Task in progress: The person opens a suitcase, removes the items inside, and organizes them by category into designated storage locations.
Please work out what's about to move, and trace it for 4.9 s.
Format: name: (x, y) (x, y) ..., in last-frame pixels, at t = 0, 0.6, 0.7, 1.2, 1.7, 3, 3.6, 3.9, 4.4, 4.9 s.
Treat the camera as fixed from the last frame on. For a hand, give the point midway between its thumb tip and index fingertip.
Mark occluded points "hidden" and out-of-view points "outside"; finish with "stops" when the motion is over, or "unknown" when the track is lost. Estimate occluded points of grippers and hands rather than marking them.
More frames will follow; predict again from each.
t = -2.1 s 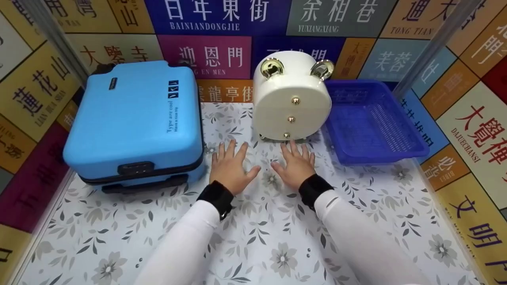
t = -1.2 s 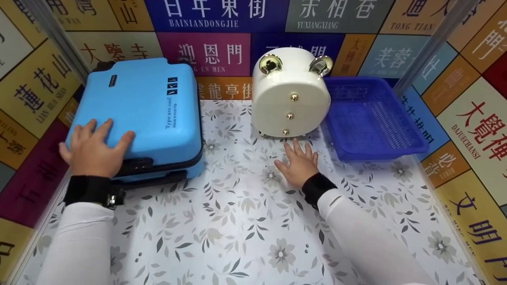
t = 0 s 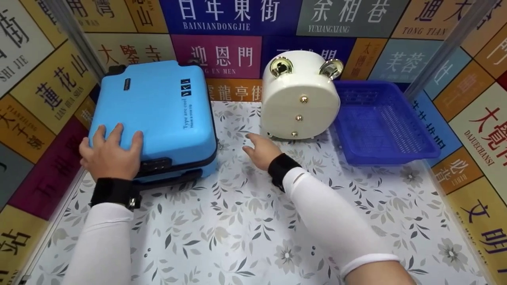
light blue hard-shell suitcase: (154, 121) (156, 122) (155, 122) (156, 122) (158, 121) (167, 122) (172, 123) (175, 123) (180, 123) (180, 123)
right hand: (250, 138) (225, 141) (225, 141) (227, 148) (230, 147) (236, 155) (230, 158) (233, 154) (244, 145) (238, 152)

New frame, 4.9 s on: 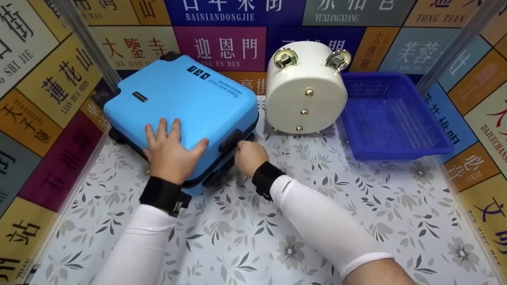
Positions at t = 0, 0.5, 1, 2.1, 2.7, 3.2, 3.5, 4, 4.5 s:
light blue hard-shell suitcase: (182, 117) (182, 117) (189, 114) (192, 112) stops
left hand: (198, 126) (188, 145) (213, 135) (191, 126) (199, 128) unknown
right hand: (241, 146) (243, 144) (250, 141) (254, 142) (260, 146) (262, 149) (264, 145) (263, 147) (261, 154)

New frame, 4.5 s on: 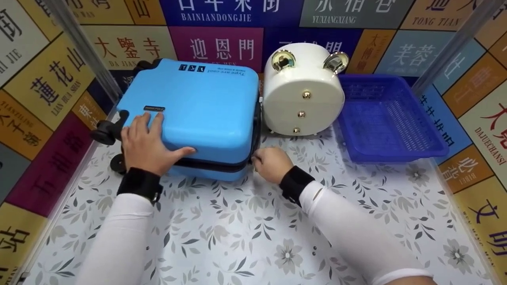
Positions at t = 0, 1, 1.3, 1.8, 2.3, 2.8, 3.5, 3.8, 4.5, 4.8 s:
left hand: (183, 127) (156, 125) (159, 129) (161, 133) (160, 136) (164, 137) (168, 138) (170, 138) (175, 140) (178, 141)
right hand: (258, 157) (258, 157) (259, 151) (258, 147) (257, 146) (255, 144) (249, 144) (248, 144) (244, 142) (247, 139)

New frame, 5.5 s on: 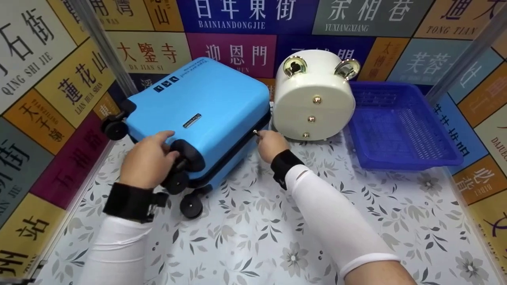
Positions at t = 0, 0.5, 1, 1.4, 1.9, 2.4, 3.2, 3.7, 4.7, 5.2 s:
left hand: (184, 137) (183, 136) (189, 135) (190, 135) (198, 137) (199, 139) (198, 134) (189, 135) (184, 128) (179, 129)
right hand: (263, 133) (263, 134) (264, 133) (261, 136) (261, 139) (261, 139) (259, 140) (258, 139) (265, 145) (264, 145)

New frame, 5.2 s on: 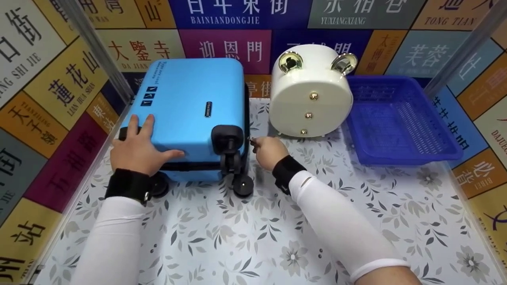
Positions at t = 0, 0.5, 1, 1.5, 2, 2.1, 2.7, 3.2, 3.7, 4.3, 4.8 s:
left hand: (173, 130) (176, 129) (179, 130) (182, 130) (185, 127) (185, 127) (185, 128) (185, 128) (166, 136) (174, 142) (177, 137)

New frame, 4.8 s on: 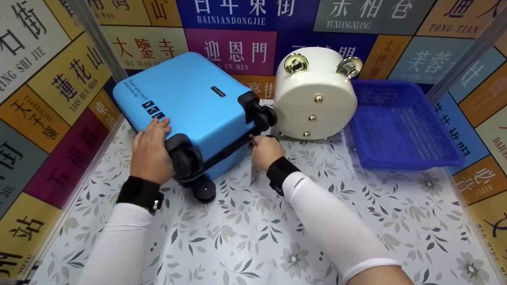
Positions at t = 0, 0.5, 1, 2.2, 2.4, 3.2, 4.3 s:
light blue hard-shell suitcase: (189, 115) (185, 116) (184, 116) (178, 117) (178, 118) (175, 118) (174, 120)
left hand: (180, 135) (187, 142) (191, 144) (195, 144) (197, 145) (193, 140) (201, 135)
right hand: (258, 138) (253, 144) (255, 143) (252, 142) (251, 147) (252, 147) (255, 157)

